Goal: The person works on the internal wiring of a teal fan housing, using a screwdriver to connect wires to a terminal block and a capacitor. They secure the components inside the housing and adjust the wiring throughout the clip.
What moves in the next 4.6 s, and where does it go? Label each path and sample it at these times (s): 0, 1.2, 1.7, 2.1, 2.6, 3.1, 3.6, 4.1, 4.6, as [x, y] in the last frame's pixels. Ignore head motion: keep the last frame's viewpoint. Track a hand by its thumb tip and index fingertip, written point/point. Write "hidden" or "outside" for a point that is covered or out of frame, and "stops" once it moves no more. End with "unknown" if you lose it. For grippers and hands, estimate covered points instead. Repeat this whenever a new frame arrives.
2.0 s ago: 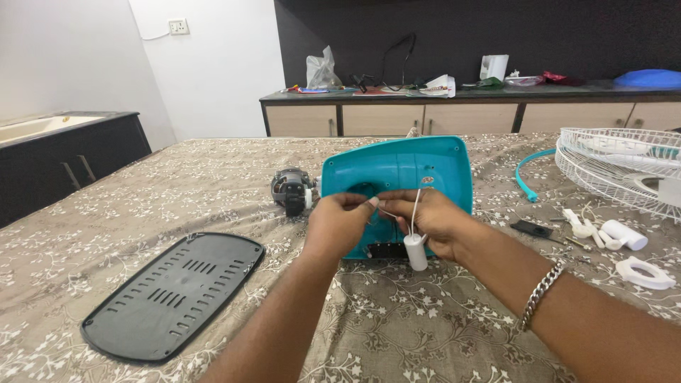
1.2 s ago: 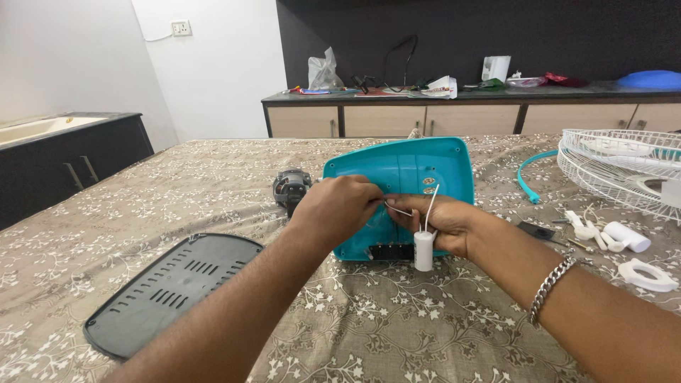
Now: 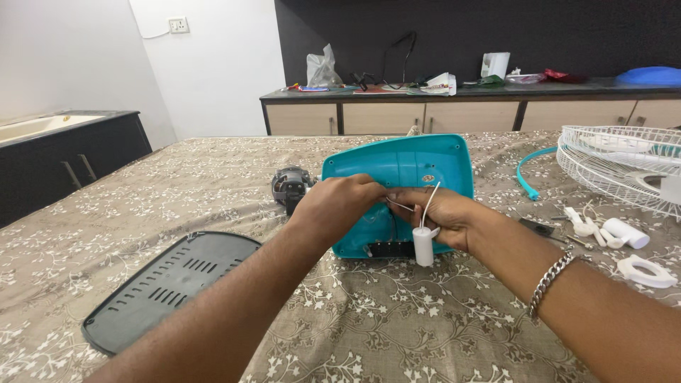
white cylindrical capacitor with leads: [422, 247] [424, 247] [423, 251] [424, 253] [421, 261] [393, 262] [397, 257] [401, 251] [405, 259]
left hand: [369, 204]/[384, 192] [377, 203]/[373, 203] [372, 207]/[376, 196] [374, 203]/[380, 200] [372, 209]/[374, 206] [341, 212]/[336, 195] [348, 231]/[341, 218] [372, 207]/[366, 205] [371, 197]/[375, 196]
right hand: [394, 195]/[390, 194] [390, 203]/[385, 197] [396, 201]/[389, 198] [393, 205]/[386, 201] [425, 199]/[403, 203] [366, 271]/[368, 253] [362, 269]/[358, 260] [395, 197]/[385, 194] [384, 212]/[374, 213]

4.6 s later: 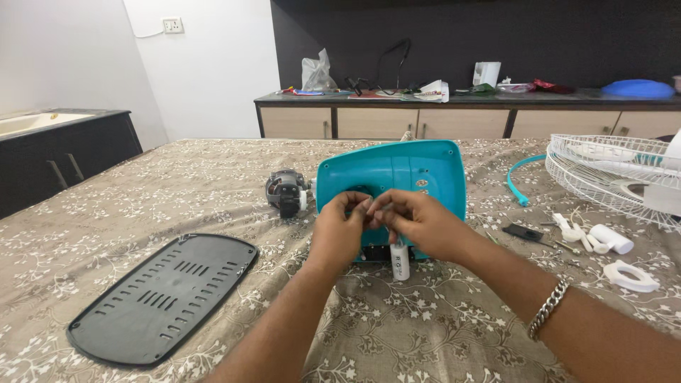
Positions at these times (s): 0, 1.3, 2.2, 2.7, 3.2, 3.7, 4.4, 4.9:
left hand: [367, 200]/[371, 199] [363, 208]/[358, 192] [353, 207]/[364, 203] [356, 205]/[357, 207] [355, 203]/[354, 191] [358, 210]/[362, 202] [353, 209]/[356, 193] [359, 210]/[362, 203]

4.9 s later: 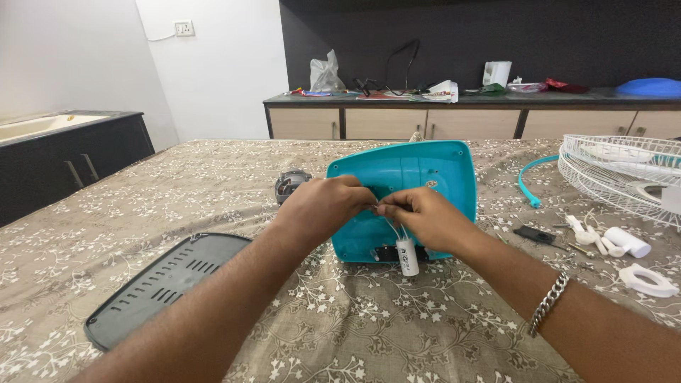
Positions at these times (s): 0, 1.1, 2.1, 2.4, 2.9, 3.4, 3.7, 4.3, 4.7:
white cylindrical capacitor with leads: [408, 256] [408, 261] [399, 273] [409, 269] [407, 271] [403, 272] [399, 270] [404, 267] [398, 269]
left hand: [367, 210]/[370, 204] [368, 217]/[371, 216] [366, 208]/[366, 212] [375, 212]/[372, 210] [371, 223]/[376, 206] [371, 209]/[373, 207] [370, 209]/[373, 210] [378, 210]/[381, 214] [364, 210]/[376, 222]
right hand: [380, 211]/[379, 215] [384, 221]/[383, 212] [390, 210]/[378, 217] [384, 217]/[378, 213] [386, 218]/[386, 209] [384, 215]/[389, 207] [386, 212]/[397, 208] [385, 219]/[400, 218] [377, 228]/[395, 229]

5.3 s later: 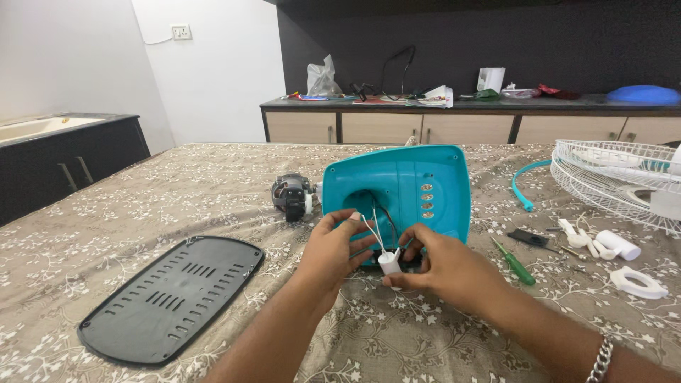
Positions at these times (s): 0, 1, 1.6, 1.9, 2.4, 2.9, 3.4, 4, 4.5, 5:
white cylindrical capacitor with leads: [390, 268] [345, 255] [339, 261] [339, 263] stops
black switch block with white buttons: [383, 259] [395, 257] [400, 255] [417, 232] [430, 217] [430, 204] [425, 205] [412, 214] [402, 220] [401, 218]
left hand: [354, 220]/[356, 216] [352, 253]/[333, 226] [361, 261]/[300, 220] [403, 250]/[380, 242] [436, 229]/[423, 207] [431, 203]/[407, 174] [425, 204]/[410, 179] [405, 209]/[385, 181] [394, 221]/[376, 194] [390, 215]/[376, 188]
right hand: [385, 279]/[404, 246] [405, 269]/[418, 234] [412, 260]/[415, 246] [434, 236]/[430, 219] [449, 222]/[443, 218] [446, 226]/[468, 203] [451, 229]/[459, 203] [447, 216]/[471, 202] [419, 249]/[424, 225] [424, 251]/[423, 229]

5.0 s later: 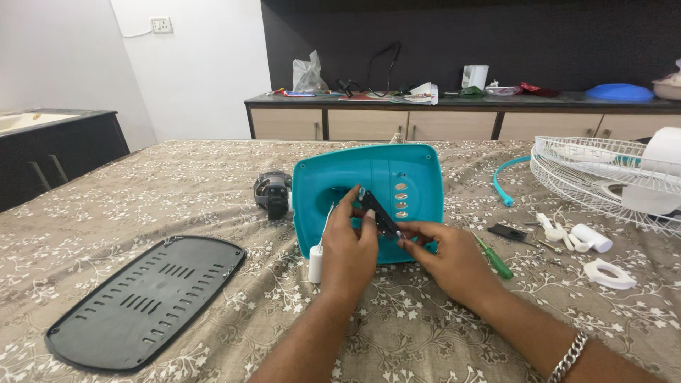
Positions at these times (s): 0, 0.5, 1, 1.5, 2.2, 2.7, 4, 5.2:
black switch block with white buttons: [379, 214] [385, 211] [383, 212] [394, 213] [395, 209] [398, 210] [388, 243] [331, 222]
left hand: [369, 211]/[356, 184] [357, 201]/[362, 202] [358, 194]/[361, 198] [387, 188]/[381, 187] [397, 216]/[382, 175] [391, 200]/[379, 166] [365, 244]/[351, 224] [329, 218]/[305, 206]
right hand: [404, 246]/[403, 225] [410, 239]/[412, 226] [404, 237]/[408, 222] [408, 234]/[416, 234] [405, 238]/[400, 222] [407, 237]/[405, 225] [387, 257]/[404, 238] [380, 235]/[374, 220]

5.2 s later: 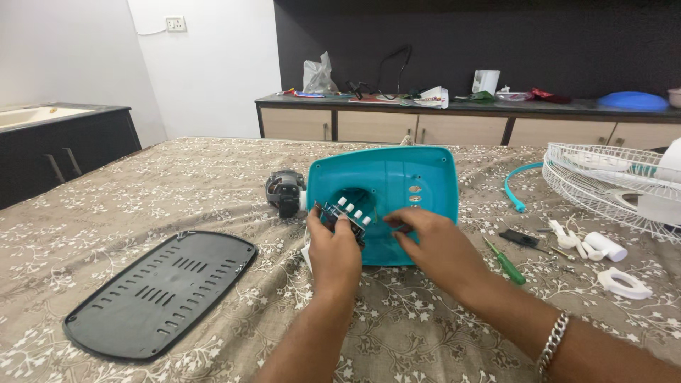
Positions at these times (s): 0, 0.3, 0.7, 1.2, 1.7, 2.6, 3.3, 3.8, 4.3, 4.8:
black switch block with white buttons: [344, 220] [348, 222] [341, 222] [338, 220] [350, 217] [361, 223] [359, 221] [362, 221] [361, 216] [359, 211]
left hand: [343, 216]/[319, 204] [339, 215]/[332, 186] [359, 220]/[325, 201] [363, 219]/[326, 207] [363, 220]/[326, 204] [364, 218]/[347, 203] [359, 216]/[341, 206] [361, 218]/[345, 205] [352, 212]/[346, 204] [354, 214]/[336, 196]
right hand: [393, 235]/[388, 219] [384, 216]/[375, 210] [384, 221]/[374, 211] [384, 218]/[375, 213] [385, 218]/[379, 213] [391, 211]/[385, 207] [386, 221]/[381, 215] [395, 205]/[387, 203] [390, 214]/[384, 204] [386, 213]/[380, 207]

